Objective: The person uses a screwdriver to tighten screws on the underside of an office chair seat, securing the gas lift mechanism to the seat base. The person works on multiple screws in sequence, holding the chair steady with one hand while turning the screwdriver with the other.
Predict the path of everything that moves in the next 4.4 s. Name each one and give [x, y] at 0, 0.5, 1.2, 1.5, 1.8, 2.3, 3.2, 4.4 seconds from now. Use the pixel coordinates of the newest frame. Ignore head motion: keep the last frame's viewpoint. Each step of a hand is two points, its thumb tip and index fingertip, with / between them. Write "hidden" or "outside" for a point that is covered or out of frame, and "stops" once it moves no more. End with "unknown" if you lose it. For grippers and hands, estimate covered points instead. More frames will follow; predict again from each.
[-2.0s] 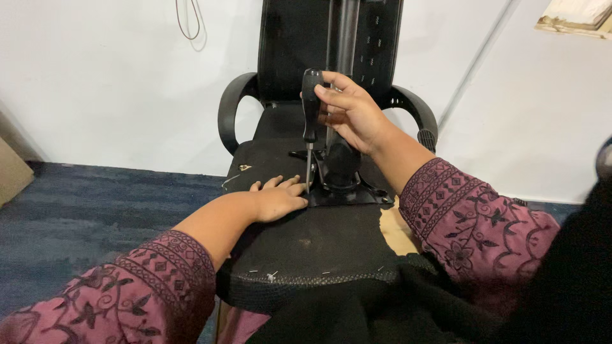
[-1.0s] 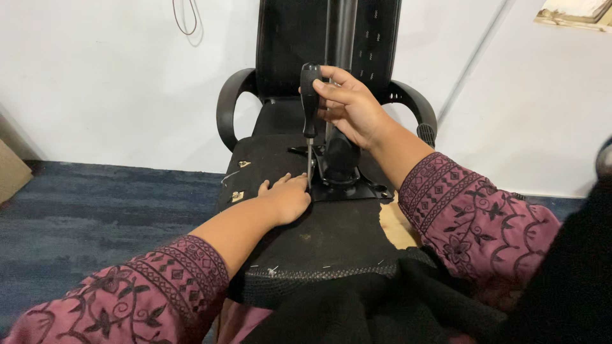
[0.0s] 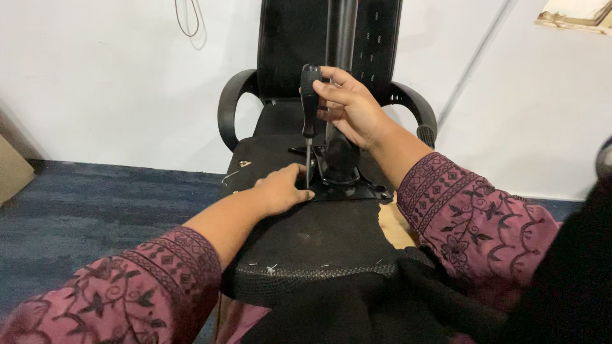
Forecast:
left hand: [307, 196]/[299, 174] [301, 178]/[297, 176] [306, 177]/[299, 177] [305, 179]/[297, 179] [304, 145]/[308, 156] [301, 127]/[314, 131] [311, 134]/[310, 132] [304, 131]/[313, 134]
right hand: [317, 83]/[309, 74] [311, 89]/[309, 73] [318, 82]/[308, 69] [322, 83]/[307, 71] [324, 72]/[315, 76] [326, 72]/[312, 78] [314, 80]/[302, 80] [312, 82]/[302, 82]

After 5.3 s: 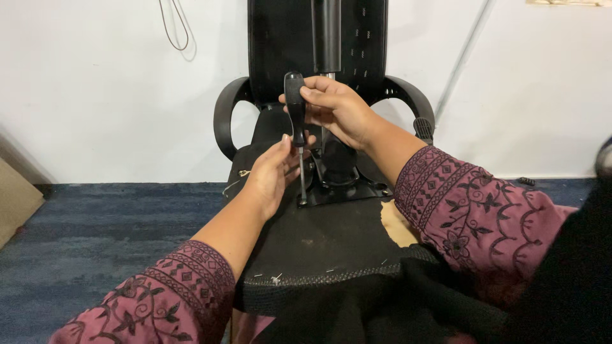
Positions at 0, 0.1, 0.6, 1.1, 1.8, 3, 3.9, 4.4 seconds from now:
left hand: [287, 135]/[307, 136] [288, 137]/[310, 139] [298, 140]/[296, 138] [293, 138]/[305, 140] [289, 135]/[307, 139] [298, 137]/[296, 141] [286, 135]/[310, 138] [303, 142]/[302, 142]
right hand: [305, 88]/[292, 89] [307, 85]/[293, 89] [308, 82]/[294, 89] [298, 94]/[287, 91] [290, 100]/[291, 90] [300, 92]/[288, 88] [292, 96]/[293, 89] [288, 97]/[282, 87]

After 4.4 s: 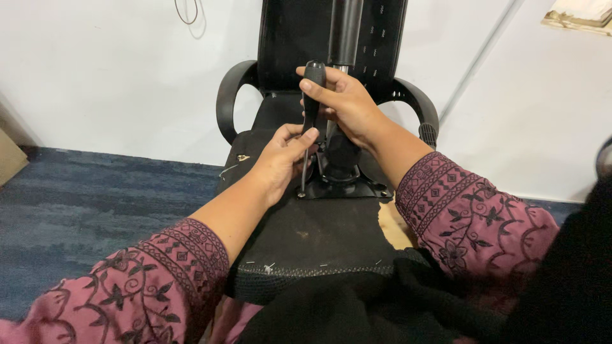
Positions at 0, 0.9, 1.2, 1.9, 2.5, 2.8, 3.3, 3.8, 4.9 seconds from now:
left hand: [312, 132]/[310, 132] [303, 128]/[314, 132] [295, 126]/[312, 130] [306, 122]/[312, 130] [287, 120]/[312, 130] [309, 125]/[306, 127] [310, 125]/[306, 133] [295, 122]/[314, 129] [294, 120]/[312, 128]
right hand: [303, 83]/[297, 73] [317, 77]/[303, 74] [315, 81]/[302, 78] [307, 86]/[299, 79] [311, 83]/[304, 75] [306, 84]/[302, 78] stops

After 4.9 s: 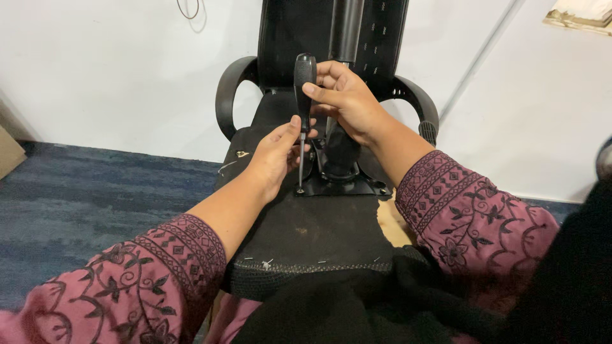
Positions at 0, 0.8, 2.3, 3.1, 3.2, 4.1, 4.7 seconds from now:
left hand: [296, 117]/[313, 126] [297, 118]/[313, 126] [296, 117]/[318, 127] [297, 117]/[318, 127] [297, 117]/[318, 127] [311, 125]/[306, 133] [309, 124]/[305, 131]

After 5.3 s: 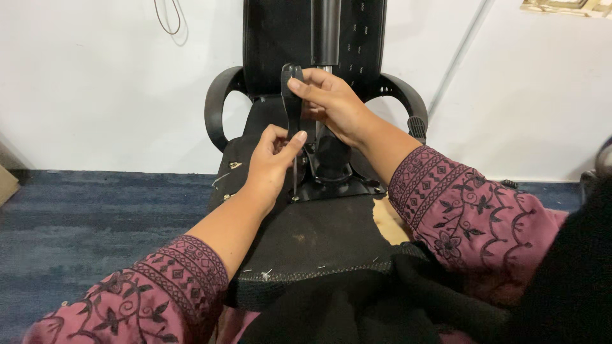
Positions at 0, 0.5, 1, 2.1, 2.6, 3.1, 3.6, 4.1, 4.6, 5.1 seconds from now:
left hand: [302, 136]/[294, 143] [283, 128]/[301, 134] [299, 133]/[296, 143] [286, 129]/[297, 139] [302, 135]/[294, 138] [300, 136]/[296, 137] [285, 131]/[302, 134] [295, 133]/[294, 140] [299, 134]/[297, 139] [291, 131]/[303, 134]

